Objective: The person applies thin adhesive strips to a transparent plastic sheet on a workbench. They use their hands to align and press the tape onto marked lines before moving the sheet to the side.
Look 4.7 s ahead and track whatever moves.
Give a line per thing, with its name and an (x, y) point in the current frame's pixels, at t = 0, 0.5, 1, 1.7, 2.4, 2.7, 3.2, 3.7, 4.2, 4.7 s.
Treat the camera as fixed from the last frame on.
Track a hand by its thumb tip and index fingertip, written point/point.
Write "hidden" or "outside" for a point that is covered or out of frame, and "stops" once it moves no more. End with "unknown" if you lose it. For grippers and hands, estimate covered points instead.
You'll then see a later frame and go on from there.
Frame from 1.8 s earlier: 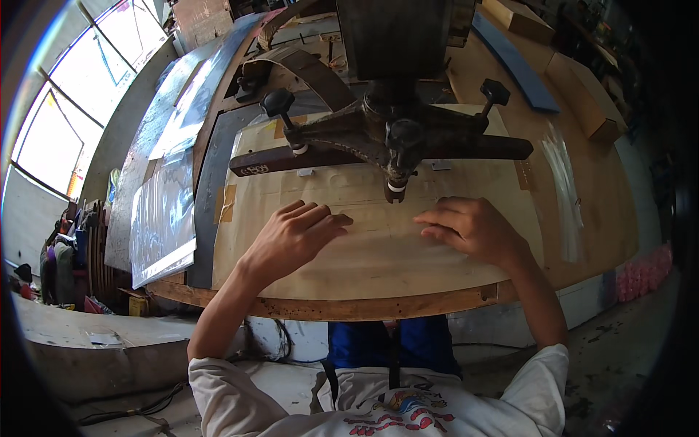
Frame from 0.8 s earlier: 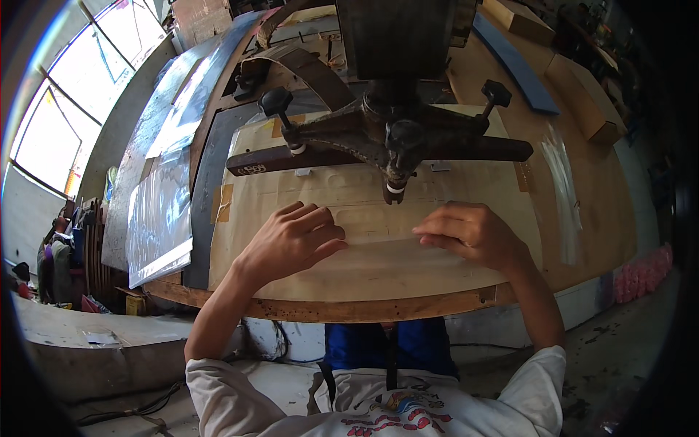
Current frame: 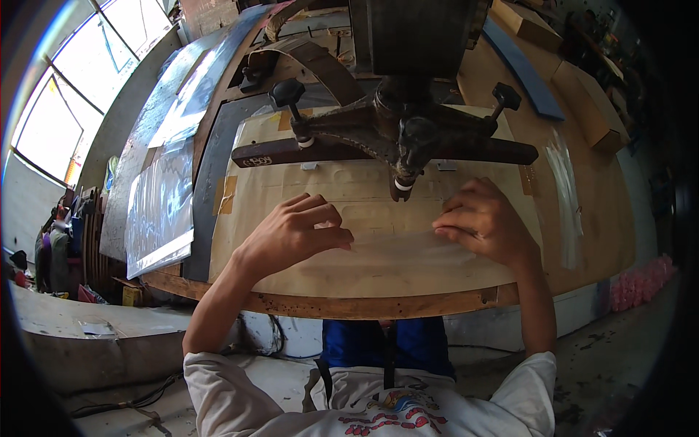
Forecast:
transparent plastic sheet: (388, 245) (387, 243) (387, 244) (387, 242) (387, 241) (386, 237) (378, 224) stops
left hand: (341, 244)/(349, 235) (331, 236)/(347, 226) (332, 236)/(347, 227) (333, 235)/(348, 227) (331, 236)/(346, 226) (333, 231)/(344, 219) (323, 203)/(318, 198) (316, 195)/(328, 181) (317, 190)/(330, 177) (319, 188)/(329, 176)
right hand: (442, 234)/(439, 222) (443, 235)/(438, 225) (440, 231)/(440, 223) (439, 235)/(439, 226) (438, 233)/(440, 225) (441, 225)/(437, 216) (441, 204)/(430, 197) (430, 204)/(421, 193) (434, 189)/(424, 178) (433, 183)/(423, 172)

